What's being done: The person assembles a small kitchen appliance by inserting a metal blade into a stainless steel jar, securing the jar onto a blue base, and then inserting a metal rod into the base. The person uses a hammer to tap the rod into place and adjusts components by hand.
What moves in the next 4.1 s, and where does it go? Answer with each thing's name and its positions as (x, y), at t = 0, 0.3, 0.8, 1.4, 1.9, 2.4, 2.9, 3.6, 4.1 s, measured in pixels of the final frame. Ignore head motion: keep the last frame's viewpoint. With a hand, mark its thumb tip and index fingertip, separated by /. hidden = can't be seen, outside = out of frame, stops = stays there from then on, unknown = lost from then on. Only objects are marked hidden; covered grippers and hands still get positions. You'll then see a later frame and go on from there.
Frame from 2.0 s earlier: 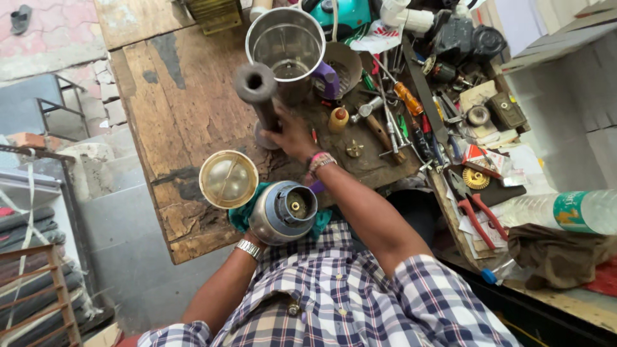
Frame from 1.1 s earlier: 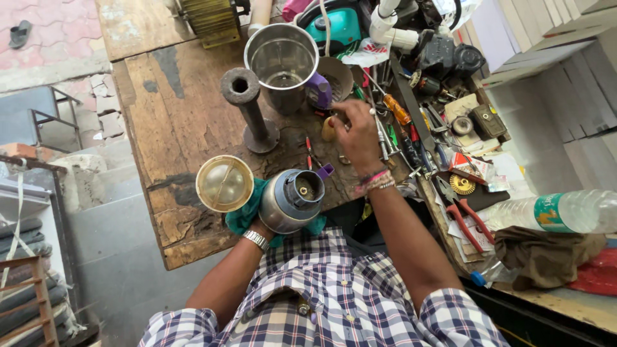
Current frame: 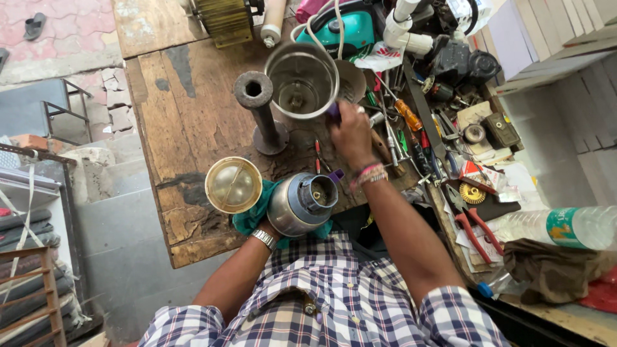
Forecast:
large steel jar with purple handle: (302, 84) (297, 68) (340, 50) (377, 39) (284, 45) (280, 63) stops
small hinged box of washers: (500, 130) (500, 130) (500, 130) (500, 130) (500, 130) (500, 130) (500, 130) (499, 127) (376, 176)
right hand: (330, 120)/(336, 107) (321, 107)/(327, 95) (380, 68)/(388, 53) (400, 76)/(403, 67) (313, 78)/(309, 64) (305, 100)/(305, 89) (428, 123)/(434, 113) (489, 136)/(511, 119) (372, 191)/(381, 170)

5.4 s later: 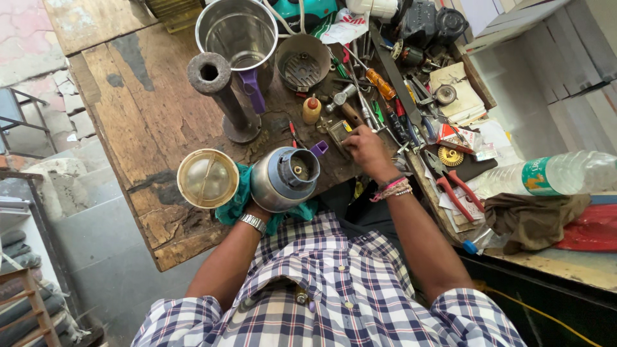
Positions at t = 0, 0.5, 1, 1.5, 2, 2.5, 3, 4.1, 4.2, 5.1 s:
left hand: (298, 170)/(305, 152) (285, 156)/(299, 144) (300, 171)/(300, 147) (298, 171)/(298, 146) (300, 172)/(300, 147) (283, 157)/(299, 145) (288, 164)/(299, 149) (295, 170)/(301, 153) (294, 168)/(302, 152) (287, 161)/(301, 151)
right hand: (348, 146)/(343, 142) (339, 147)/(343, 143) (304, 161)/(301, 155) (311, 152)/(312, 142) (331, 147)/(341, 117) (377, 125)/(383, 115) (355, 145)/(355, 140) (347, 146)/(343, 143) (344, 144)/(336, 142) (351, 138)/(347, 138)

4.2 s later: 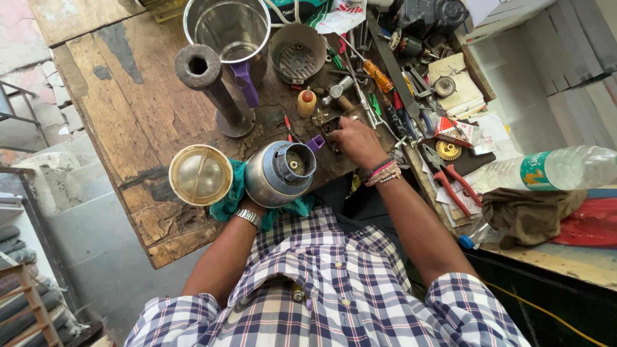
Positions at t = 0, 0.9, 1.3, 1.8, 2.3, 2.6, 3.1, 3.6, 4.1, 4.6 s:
right hand: (340, 139)/(332, 137) (347, 133)/(343, 133) (341, 139)/(342, 135) (340, 140)/(337, 136) (337, 136)/(340, 134) (317, 151)/(315, 145) (301, 162)/(298, 156) (300, 166)/(293, 160) (343, 135)/(341, 130) (342, 142)/(336, 140)

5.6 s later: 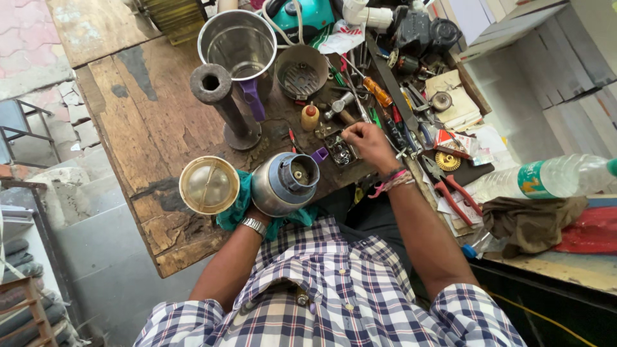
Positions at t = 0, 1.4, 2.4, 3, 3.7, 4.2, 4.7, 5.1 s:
right hand: (342, 134)/(344, 138) (334, 145)/(334, 143) (306, 173)/(305, 167) (313, 169)/(312, 163) (306, 173)/(307, 168) (301, 171)/(300, 166) (302, 173)/(298, 170) (329, 147)/(329, 142)

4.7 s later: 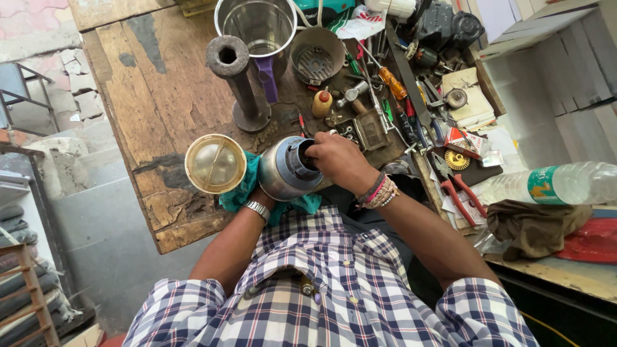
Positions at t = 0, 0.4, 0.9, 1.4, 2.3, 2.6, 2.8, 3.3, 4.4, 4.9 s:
right hand: (314, 159)/(309, 156) (343, 136)/(343, 131) (367, 132)/(363, 125) (328, 150)/(322, 144) (320, 160)/(313, 155) (315, 160)/(309, 156) (327, 148)/(324, 142) (361, 137)/(360, 132) (320, 154)/(315, 147) (365, 129)/(362, 121)

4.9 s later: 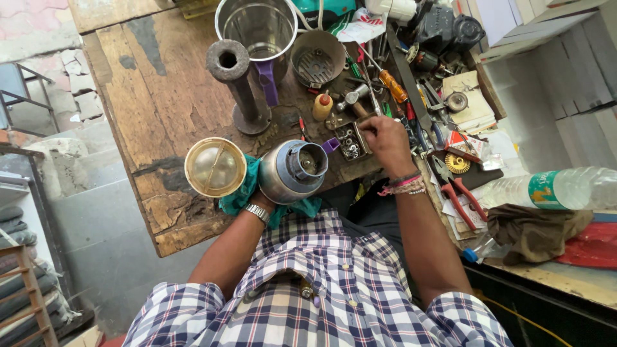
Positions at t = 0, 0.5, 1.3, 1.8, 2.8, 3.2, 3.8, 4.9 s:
small pronged metal coupler: (334, 121) (335, 121) (315, 152) hidden hidden hidden (313, 158) hidden
right hand: (364, 134)/(361, 126) (341, 111)/(337, 112) (325, 158)/(320, 147) (310, 163)/(310, 157) (310, 165)/(308, 159) (326, 173)/(317, 172) (313, 163)/(321, 150) (304, 162)/(312, 157)

